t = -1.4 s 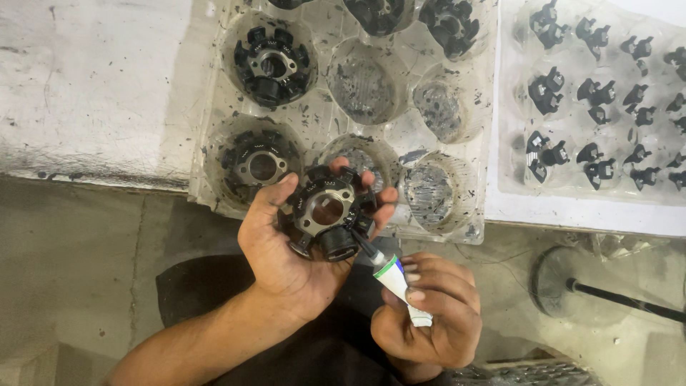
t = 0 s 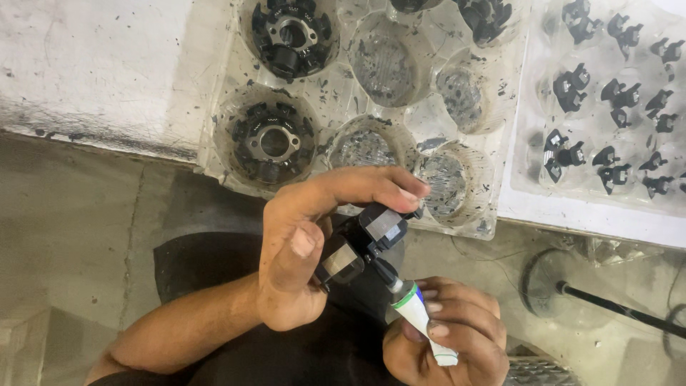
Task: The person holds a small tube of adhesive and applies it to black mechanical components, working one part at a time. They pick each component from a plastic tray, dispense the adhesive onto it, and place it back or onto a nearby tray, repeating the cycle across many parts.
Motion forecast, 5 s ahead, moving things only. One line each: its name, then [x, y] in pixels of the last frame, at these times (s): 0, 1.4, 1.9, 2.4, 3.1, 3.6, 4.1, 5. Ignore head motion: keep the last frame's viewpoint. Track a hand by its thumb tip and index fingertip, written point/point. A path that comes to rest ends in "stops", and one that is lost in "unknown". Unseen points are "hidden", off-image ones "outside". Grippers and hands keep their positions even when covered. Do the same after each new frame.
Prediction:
small white adhesive tube: [416, 311] [519, 210] [489, 211] [493, 198] [418, 216] [99, 89] hidden hidden
right hand: [407, 306]/[445, 325] [520, 214]/[528, 219] [488, 215]/[505, 224] [493, 202]/[504, 212] [413, 231]/[426, 235] [349, 232]/[381, 200] [385, 222]/[407, 202] [387, 234]/[323, 166]

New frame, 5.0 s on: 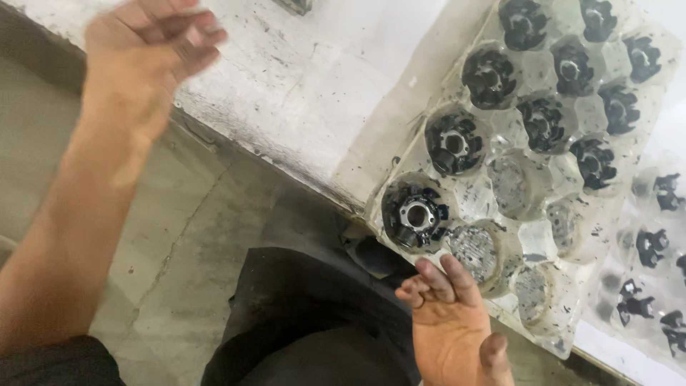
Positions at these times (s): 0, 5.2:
right hand: [508, 341]/[448, 258] [404, 118]/[412, 101]

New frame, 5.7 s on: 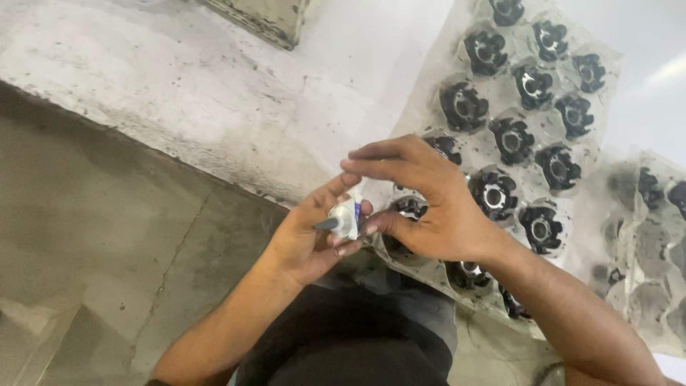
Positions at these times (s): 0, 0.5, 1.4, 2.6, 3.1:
small white adhesive tube: [343, 220] [483, 254] [514, 293] [490, 331] [495, 334]
black round stator core: [405, 222] [405, 222] [437, 274] [425, 266] [424, 261]
left hand: [335, 198]/[357, 178] [416, 239]/[425, 227] [453, 319]/[450, 240] [417, 243]/[445, 234] [412, 231]/[448, 223]
right hand: [370, 223]/[354, 171] [478, 265]/[488, 248] [533, 318]/[525, 290] [487, 326]/[515, 343] [488, 330]/[522, 346]

